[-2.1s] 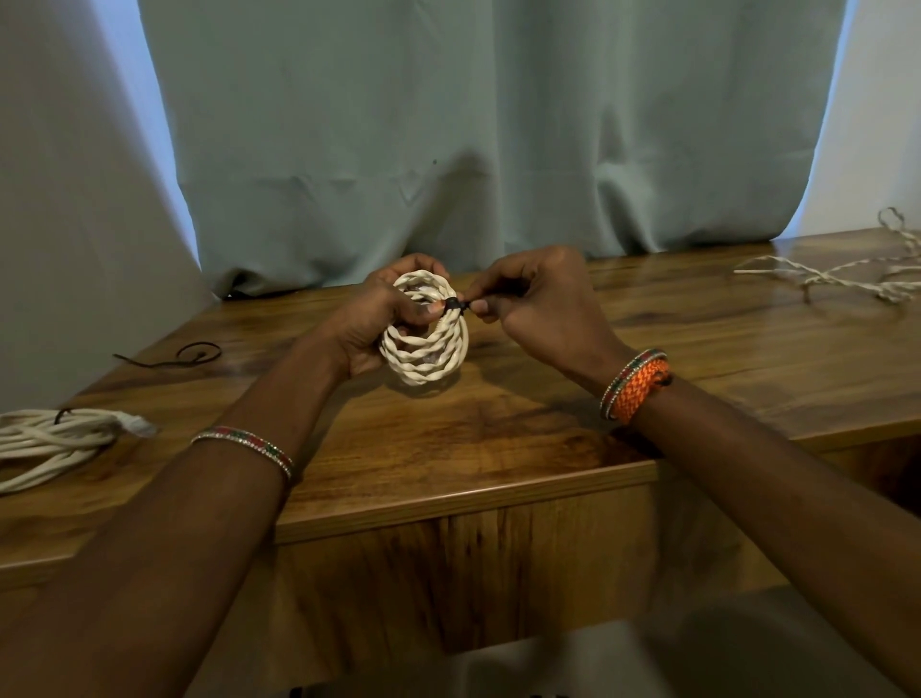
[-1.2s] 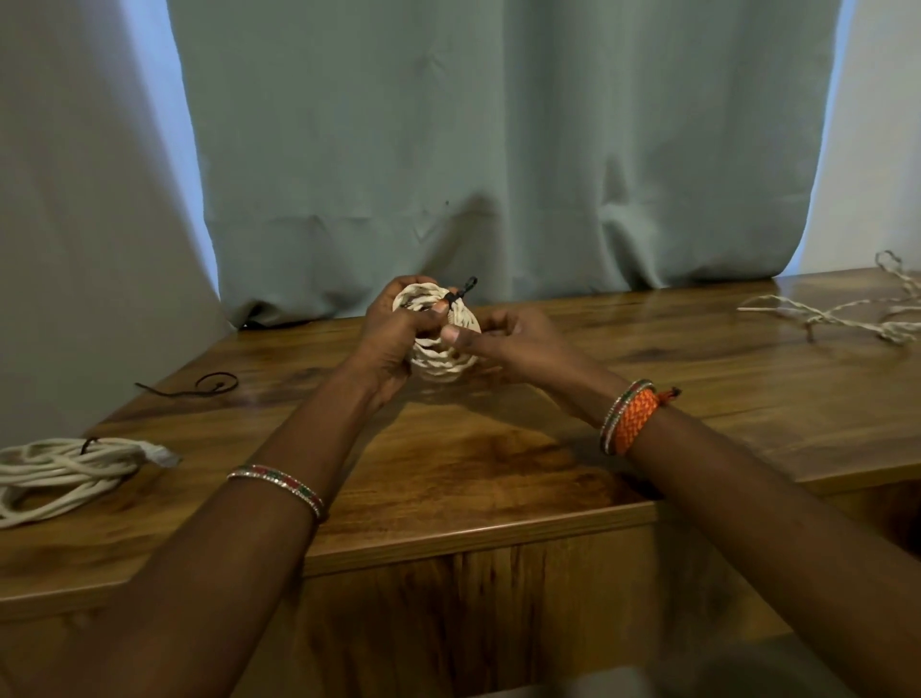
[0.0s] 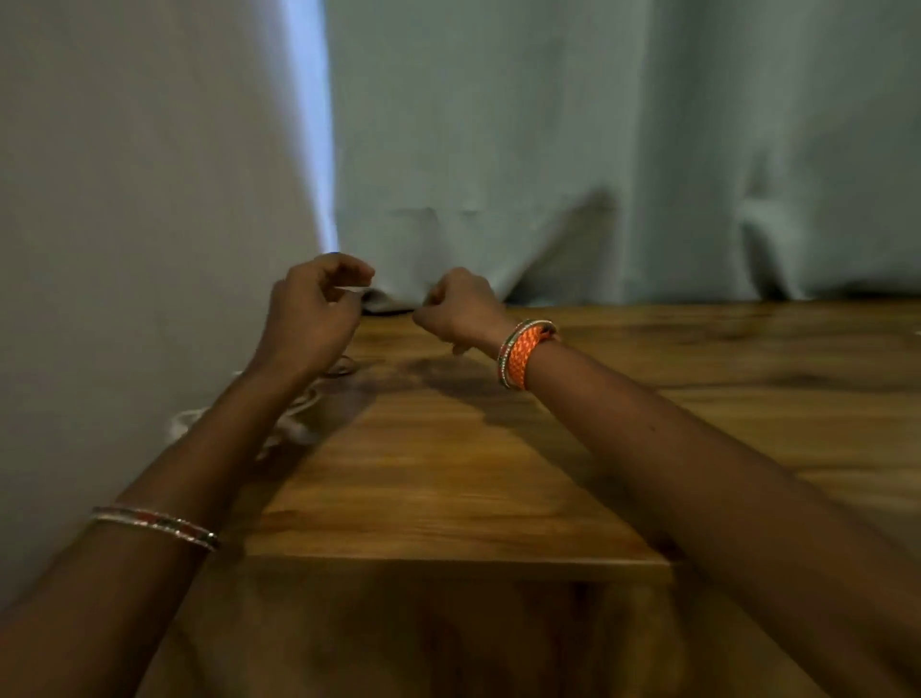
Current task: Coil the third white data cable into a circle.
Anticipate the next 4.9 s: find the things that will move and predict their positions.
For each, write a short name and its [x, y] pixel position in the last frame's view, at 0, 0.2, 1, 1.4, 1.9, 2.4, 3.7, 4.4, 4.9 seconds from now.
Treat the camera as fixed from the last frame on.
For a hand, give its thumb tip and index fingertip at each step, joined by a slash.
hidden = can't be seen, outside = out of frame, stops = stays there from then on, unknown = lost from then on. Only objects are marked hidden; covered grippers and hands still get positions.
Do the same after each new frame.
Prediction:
white twisted data cable: outside outside outside outside [886, 323] [910, 339] hidden outside hidden
left hand: [347, 293]/[372, 268] [608, 304]/[611, 276] [770, 348]/[749, 287] [651, 303]/[647, 327] [604, 270]/[613, 284] [610, 309]/[622, 330] [647, 318]/[654, 333] [473, 281]/[471, 297] [591, 292]/[589, 312]
right hand: [414, 308]/[422, 318] [662, 313]/[666, 306] [862, 350]/[833, 342] [702, 318]/[694, 284] [694, 302]/[688, 292] [609, 379]/[600, 368] [669, 322]/[663, 319] [830, 282]/[859, 262] [583, 269]/[582, 306]

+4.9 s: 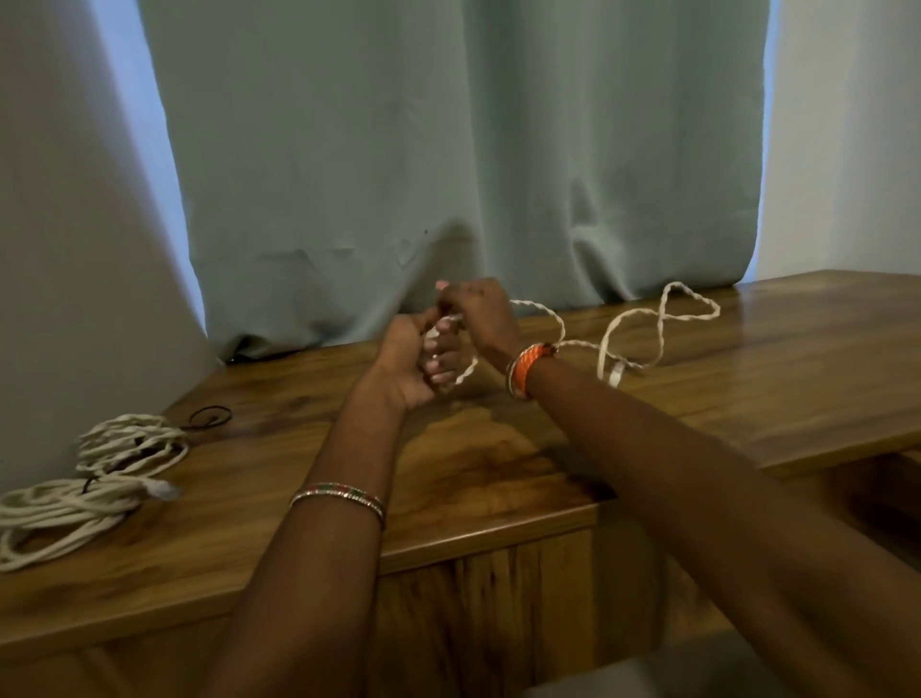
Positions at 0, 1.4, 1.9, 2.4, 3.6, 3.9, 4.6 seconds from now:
white twisted data cable: [564, 338] [487, 331] [494, 302] [507, 337] [472, 347] [482, 308] [478, 345]
left hand: [445, 310]/[440, 327] [490, 299]/[486, 308] [458, 292]/[468, 313] [521, 314]/[523, 337] [474, 331]/[478, 323] [460, 257]/[477, 278] [489, 332]/[488, 358]
right hand: [437, 291]/[439, 323] [498, 323]/[482, 327] [475, 279]/[456, 308] [529, 317]/[537, 318] [463, 275]/[482, 292] [499, 297]/[499, 292] [503, 360]/[484, 365]

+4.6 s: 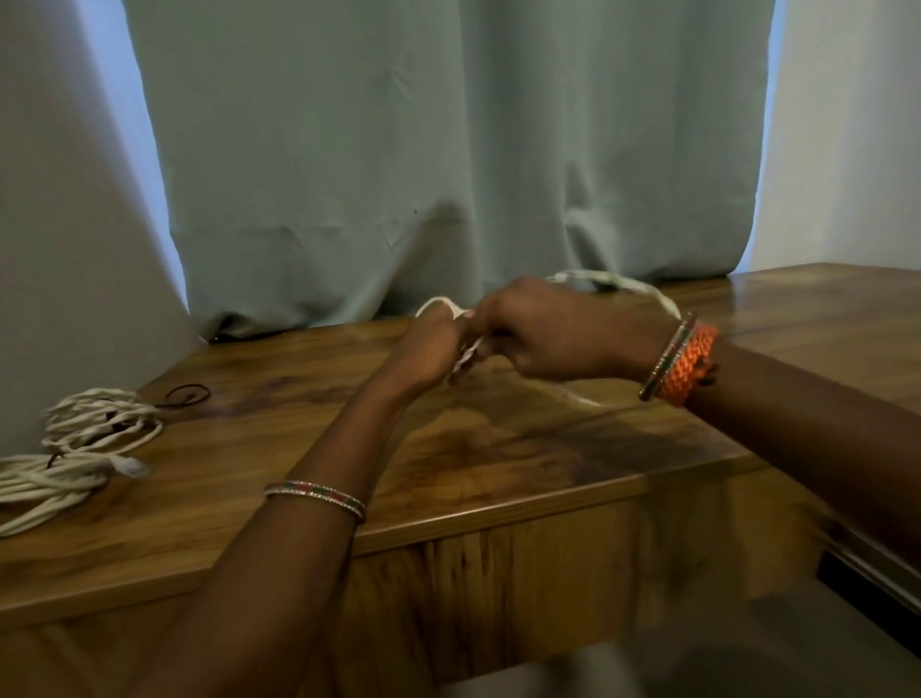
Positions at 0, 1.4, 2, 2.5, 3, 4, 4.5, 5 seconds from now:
white twisted data cable: [458, 328] [421, 314] [409, 290] [425, 295] [419, 300] [472, 308] [431, 310] [453, 324]
left hand: [471, 316]/[467, 342] [401, 286]/[394, 294] [377, 259]/[377, 271] [394, 262]/[402, 277] [383, 272]/[393, 293] [449, 270]/[459, 297] [426, 235]/[434, 246] [440, 277]/[470, 314]
right hand: [481, 344]/[462, 349] [461, 313]/[444, 279] [443, 294]/[434, 313] [479, 244]/[445, 285] [457, 290]/[461, 306] [492, 279]/[488, 286] [454, 426]/[434, 417] [473, 227]/[484, 264]

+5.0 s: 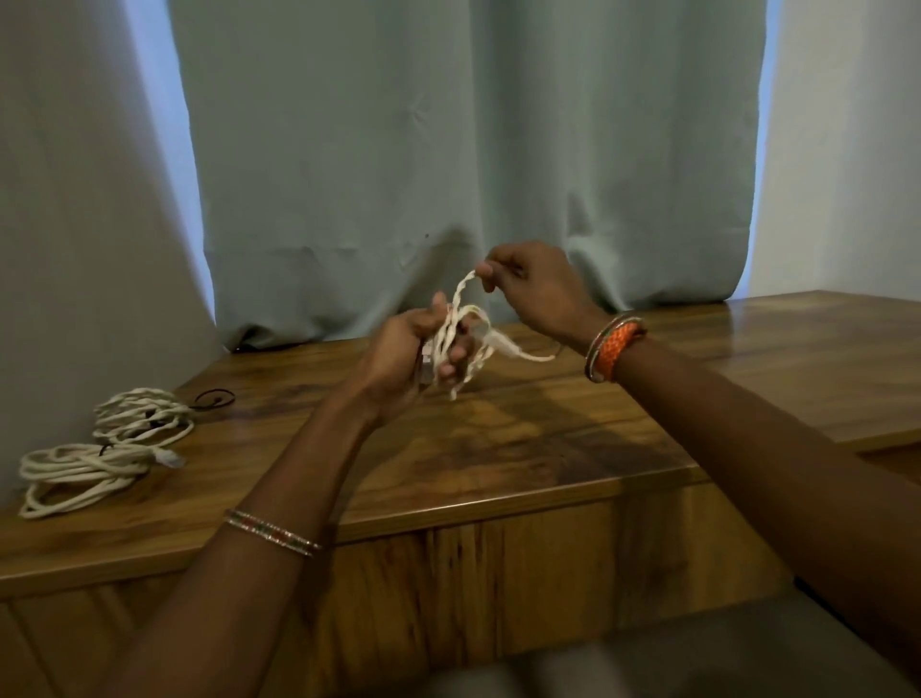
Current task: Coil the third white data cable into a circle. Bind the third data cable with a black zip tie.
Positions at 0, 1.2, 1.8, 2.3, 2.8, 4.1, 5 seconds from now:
white twisted data cable: [458, 340] [468, 325] [424, 322] [440, 361] [173, 321] [362, 356] [360, 339]
black zip tie: [213, 400] [213, 400] [213, 400] [213, 400] [213, 400] [380, 318] [357, 366]
left hand: [448, 298]/[473, 331] [442, 252]/[454, 306] [390, 318]/[404, 326] [427, 314]/[436, 344] [128, 276]/[145, 305] [329, 322]/[343, 342] [327, 305]/[346, 318]
right hand: [477, 255]/[487, 288] [451, 260]/[439, 281] [431, 300]/[422, 332] [452, 311]/[437, 339] [276, 366]/[266, 380] [377, 321]/[386, 330] [349, 329]/[366, 343]

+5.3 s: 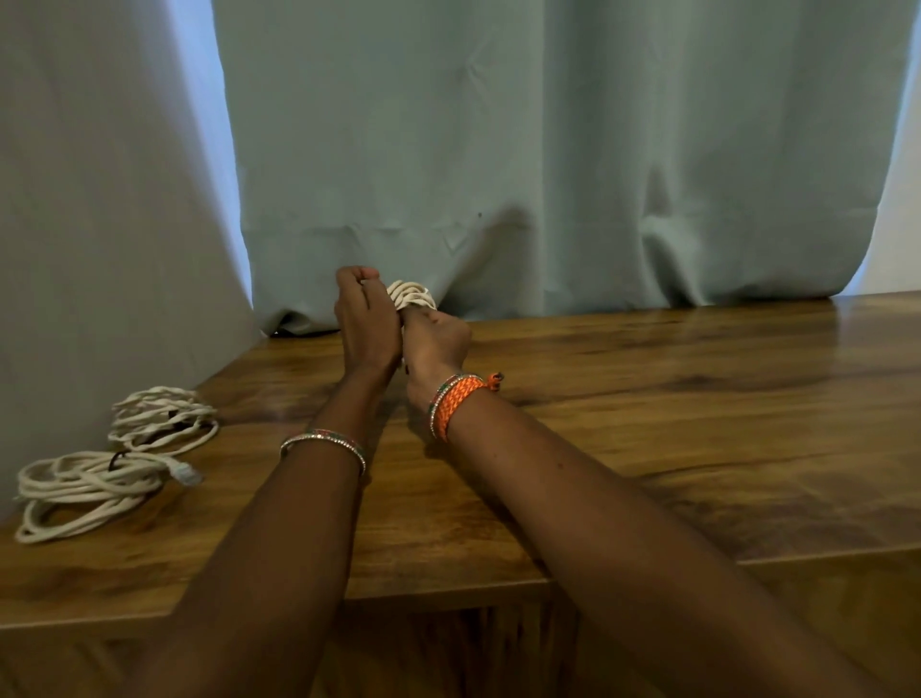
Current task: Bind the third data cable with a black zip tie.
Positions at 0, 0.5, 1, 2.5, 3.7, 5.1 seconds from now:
white twisted data cable: [409, 305] [396, 317] [385, 341] [458, 340] [461, 338] [413, 337]
black zip tie: [393, 338] [387, 281] [368, 300] [452, 296] [447, 309] [406, 312]
left hand: [366, 281]/[376, 273] [380, 277]/[383, 299] [380, 292]/[379, 327] [453, 272]/[466, 293] [434, 263]/[429, 307] [382, 269]/[387, 312]
right hand: [401, 309]/[389, 306] [386, 314]/[387, 323] [391, 336]/[385, 349] [449, 285]/[449, 302] [458, 320]/[443, 329] [414, 335]/[402, 334]

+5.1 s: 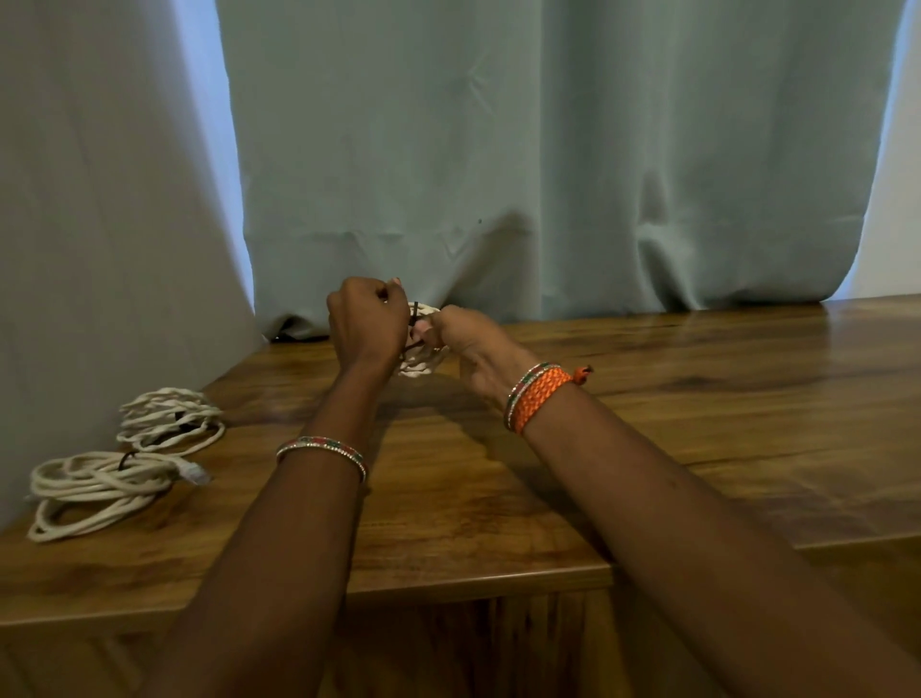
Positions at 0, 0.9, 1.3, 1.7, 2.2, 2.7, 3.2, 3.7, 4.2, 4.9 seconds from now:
white twisted data cable: [419, 340] [463, 345] [476, 356] [454, 349] [436, 333] [433, 345] [441, 363] [432, 369] [470, 346] [488, 343]
black zip tie: [413, 315] [463, 313] [478, 325] [447, 326] [433, 318] [426, 316] [439, 344] [418, 317] [473, 308] [497, 279]
left hand: [388, 274]/[393, 315] [456, 279]/[465, 311] [476, 282]/[477, 311] [432, 280]/[432, 316] [402, 280]/[409, 317] [400, 272]/[404, 311] [427, 295]/[425, 333] [421, 313]/[421, 339] [462, 267]/[469, 296] [480, 296]/[486, 310]
right hand: [419, 337]/[409, 337] [477, 301]/[468, 298] [462, 342]/[455, 353] [480, 305]/[474, 298] [433, 336]/[436, 347] [428, 331]/[423, 341] [446, 323]/[437, 310] [417, 325]/[420, 325] [470, 297]/[474, 304] [504, 275]/[501, 291]

